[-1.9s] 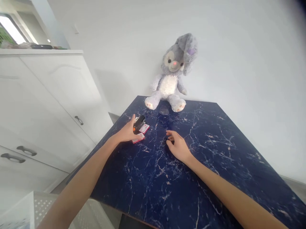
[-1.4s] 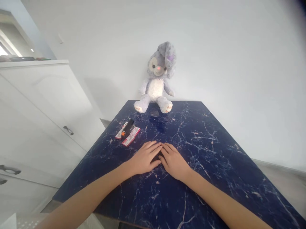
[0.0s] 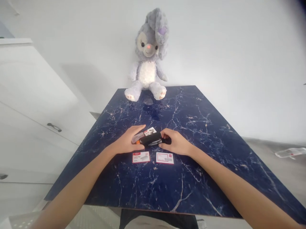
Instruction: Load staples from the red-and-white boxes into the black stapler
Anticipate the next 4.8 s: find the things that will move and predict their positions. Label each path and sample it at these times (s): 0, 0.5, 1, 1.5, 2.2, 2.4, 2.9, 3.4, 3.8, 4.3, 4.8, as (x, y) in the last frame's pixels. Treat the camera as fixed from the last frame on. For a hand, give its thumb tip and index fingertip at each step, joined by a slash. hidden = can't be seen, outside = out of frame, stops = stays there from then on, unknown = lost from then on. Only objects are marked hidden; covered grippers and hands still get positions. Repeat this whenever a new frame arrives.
black stapler with orange button: (150, 139) (150, 138) (149, 139) (149, 139) (150, 139) (150, 139) (149, 139) (150, 139) (140, 139) (140, 139) hidden
white staple box with red corner: (141, 157) (141, 157) (142, 160) (137, 168) (140, 165) (140, 165) (140, 165) (142, 159) (154, 137) (155, 143) (147, 139)
left hand: (144, 145)/(146, 126) (138, 140)/(140, 130) (138, 141)/(140, 130) (138, 141)/(140, 131) (139, 140)/(142, 130) (139, 140)/(142, 131) (138, 140)/(141, 131) (138, 140)/(141, 131) (136, 135)/(139, 127) (146, 143)/(148, 139) (139, 135)/(140, 133)
right hand: (161, 143)/(162, 138) (160, 141)/(166, 144) (148, 167)/(148, 162) (149, 169)/(149, 171) (163, 142)/(162, 140) (161, 142)/(161, 141) (168, 143)/(167, 144) (153, 162)/(149, 155) (164, 144)/(163, 132) (165, 145)/(161, 135) (168, 143)/(162, 134)

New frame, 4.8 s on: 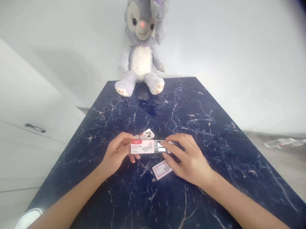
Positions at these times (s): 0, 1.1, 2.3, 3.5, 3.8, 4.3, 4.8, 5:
white staple box with red corner: (143, 147) (151, 153) (148, 152) (151, 155) (147, 151) (148, 151) (150, 152) (153, 155)
silver strip of staples: hidden hidden (171, 148) (171, 148) (172, 148) (177, 143) (174, 144) (170, 149)
left hand: (133, 145)/(134, 141) (146, 160)/(150, 146) (139, 154)/(146, 145) (144, 162)/(149, 150) (141, 158)/(146, 146) (141, 158)/(146, 147) (143, 162)/(148, 148) (145, 164)/(149, 151)
right hand: (169, 153)/(162, 144) (169, 152)/(167, 153) (173, 151)/(177, 156) (173, 150)/(174, 157) (173, 151)/(176, 157) (175, 147)/(180, 152) (174, 148)/(178, 152) (171, 152)/(176, 157)

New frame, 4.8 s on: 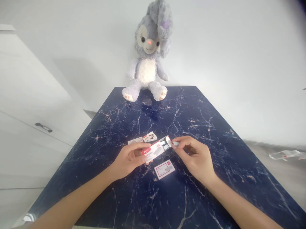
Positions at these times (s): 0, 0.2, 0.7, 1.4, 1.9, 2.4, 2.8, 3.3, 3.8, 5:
black stapler with orange button: hidden (158, 142) (158, 142) (152, 146) (152, 146) (149, 147) (149, 146) (155, 147) (162, 143) (163, 140)
white staple box with red corner: (153, 151) (156, 154) (156, 156) (155, 162) (155, 162) (155, 162) (155, 162) (163, 160) (170, 153) (156, 153)
long white box with stapler picture: (142, 139) (142, 139) (142, 139) (142, 139) (142, 139) (142, 139) (142, 139) (142, 139) (141, 140) (151, 135)
silver strip of staples: (175, 144) (172, 149) (169, 150) (168, 142) (166, 146) (166, 146) hidden hidden hidden hidden
left hand: (147, 159)/(151, 147) (149, 161)/(153, 150) (150, 164)/(154, 152) (144, 154)/(147, 151) (142, 149)/(147, 146) (144, 152)/(147, 140) (144, 152)/(147, 141) (146, 161)/(153, 142) (150, 158)/(157, 143) (151, 163)/(156, 143)
right hand: (175, 147)/(179, 152) (173, 151)/(178, 155) (169, 152)/(175, 155) (171, 145)/(169, 144) (171, 147)/(166, 147) (176, 148)/(170, 139) (171, 160)/(164, 135) (161, 168)/(161, 146) (167, 159)/(167, 149) (158, 172)/(159, 151)

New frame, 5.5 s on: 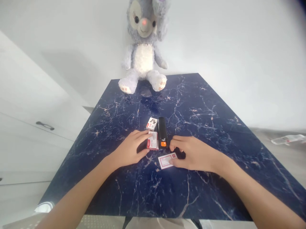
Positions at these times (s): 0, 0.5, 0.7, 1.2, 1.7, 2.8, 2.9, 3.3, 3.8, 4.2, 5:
black stapler with orange button: (163, 132) (163, 132) (163, 132) (163, 132) (163, 132) (163, 133) (163, 132) (163, 133) (165, 133) (165, 131) (160, 109)
white staple box with red corner: (153, 141) (154, 141) (154, 141) (154, 141) (154, 141) hidden hidden hidden (155, 148) (154, 144) (153, 120)
white staple box with red border: (168, 160) (166, 160) (164, 163) (159, 163) (157, 146) (154, 139) (154, 139) (155, 139) (156, 140) (155, 136) (154, 113)
long white box with stapler picture: (152, 126) (152, 126) (152, 126) (152, 126) (152, 126) (152, 124) (152, 125) (152, 125) (153, 124) (153, 123) (153, 105)
left hand: (147, 149)/(154, 135) (151, 149)/(155, 133) (151, 150)/(154, 133) (147, 147)/(150, 127) (152, 168)/(153, 142) (155, 149)/(153, 126) (155, 150)/(153, 126) (154, 150)/(154, 126) (149, 136)/(151, 124) (154, 146)/(151, 121) (156, 123)/(151, 104)
right hand: (173, 160)/(174, 154) (172, 176)/(176, 164) (175, 174)/(173, 168) (169, 174)/(160, 176) (166, 157)/(158, 154) (166, 149)/(164, 126) (166, 150)/(164, 126) (166, 149)/(164, 125) (166, 148)/(164, 127) (165, 145)/(163, 125) (162, 123)/(162, 105)

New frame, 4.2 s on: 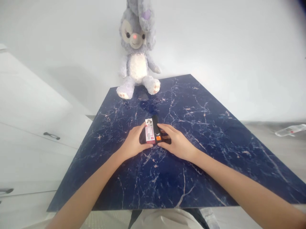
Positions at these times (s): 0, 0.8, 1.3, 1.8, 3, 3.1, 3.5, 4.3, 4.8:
black stapler with orange button: (157, 128) (155, 110) (154, 108) (154, 107) (154, 108) (154, 108) (186, 100) (197, 98) (198, 95)
white staple box with red corner: (151, 142) (150, 121) (150, 120) (150, 119) (150, 120) (150, 119) (178, 108) (188, 105) (188, 104)
white staple box with red border: (150, 134) (149, 114) (148, 113) (149, 112) (148, 113) (149, 113) (180, 104) (191, 101) (192, 101)
long white box with stapler picture: (149, 123) (148, 107) (147, 105) (147, 104) (147, 105) (147, 105) (176, 98) (186, 97) (187, 97)
left hand: (152, 145)/(147, 121) (152, 123)/(147, 106) (152, 122)/(145, 102) (152, 123)/(146, 102) (151, 121)/(148, 106) (151, 122)/(149, 106) (184, 113)/(177, 99) (169, 114)/(170, 109) (169, 114)/(170, 113)
right hand: (161, 142)/(156, 124) (158, 122)/(156, 106) (157, 120)/(155, 104) (157, 119)/(154, 104) (158, 120)/(156, 106) (157, 120)/(156, 106) (185, 109)/(189, 97) (189, 107)/(196, 93) (190, 106)/(188, 99)

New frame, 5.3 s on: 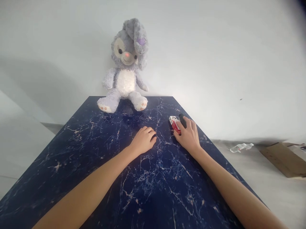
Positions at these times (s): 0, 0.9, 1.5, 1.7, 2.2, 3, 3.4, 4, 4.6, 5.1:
black stapler with orange button: (184, 121) (183, 121) (182, 123) (182, 123) (182, 123) (144, 122) (104, 130) (105, 131) stops
white staple box with red corner: (175, 128) (174, 128) (175, 130) (175, 130) (175, 130) (141, 135) (94, 142) (93, 140) (94, 141) hidden
white staple box with red border: (177, 125) (178, 124) (177, 126) (177, 126) (177, 126) (140, 128) (94, 133) stops
long white box with stapler picture: (173, 120) (171, 121) (170, 121) (170, 121) (170, 121) (136, 121) (98, 125) stops
left hand: (157, 137)/(158, 135) (155, 139)/(157, 136) (138, 145)/(141, 138) (137, 146)/(141, 137) (137, 145)/(141, 135) (93, 151)/(95, 141) (90, 143)/(83, 134) (97, 138)/(92, 130) (96, 140)/(95, 132) (93, 141)/(93, 136)
right hand: (177, 130)/(177, 120) (178, 128)/(186, 117) (145, 153)/(141, 143) (145, 153)/(141, 144) (151, 147)/(146, 137) (144, 126)/(147, 123) (110, 127)/(112, 122) (118, 130)/(113, 120) (123, 126)/(116, 123) (120, 129)/(115, 120)

